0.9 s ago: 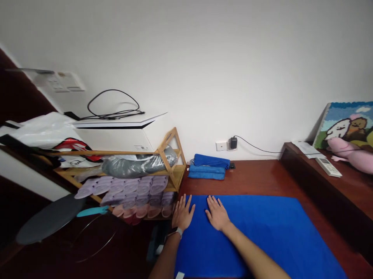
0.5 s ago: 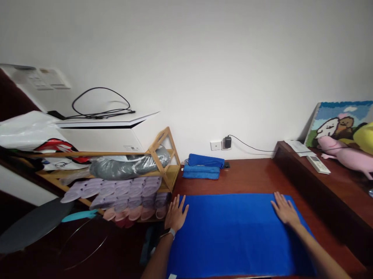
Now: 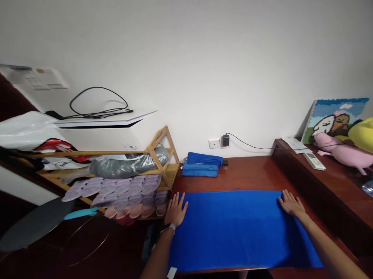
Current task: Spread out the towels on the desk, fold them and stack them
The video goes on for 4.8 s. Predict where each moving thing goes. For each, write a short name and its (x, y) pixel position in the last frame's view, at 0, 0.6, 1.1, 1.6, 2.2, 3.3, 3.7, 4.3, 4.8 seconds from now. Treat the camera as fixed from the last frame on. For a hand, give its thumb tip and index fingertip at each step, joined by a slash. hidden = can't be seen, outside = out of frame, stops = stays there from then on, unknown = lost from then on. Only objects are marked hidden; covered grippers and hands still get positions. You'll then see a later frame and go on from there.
left hand: (186, 203)/(183, 193) (186, 203)/(183, 193) (185, 202)/(183, 192) (185, 202)/(183, 192) (284, 244)/(286, 235) (182, 235)/(181, 218) (182, 233)/(181, 217) (178, 235)/(177, 219) (192, 206)/(191, 196)
right hand: (279, 196)/(282, 191) (228, 203)/(229, 192) (279, 198)/(281, 189) (286, 194)/(282, 191) (287, 195)/(283, 194) (215, 239)/(217, 221) (300, 235)/(299, 220) (291, 228)/(291, 214) (204, 207)/(205, 196)

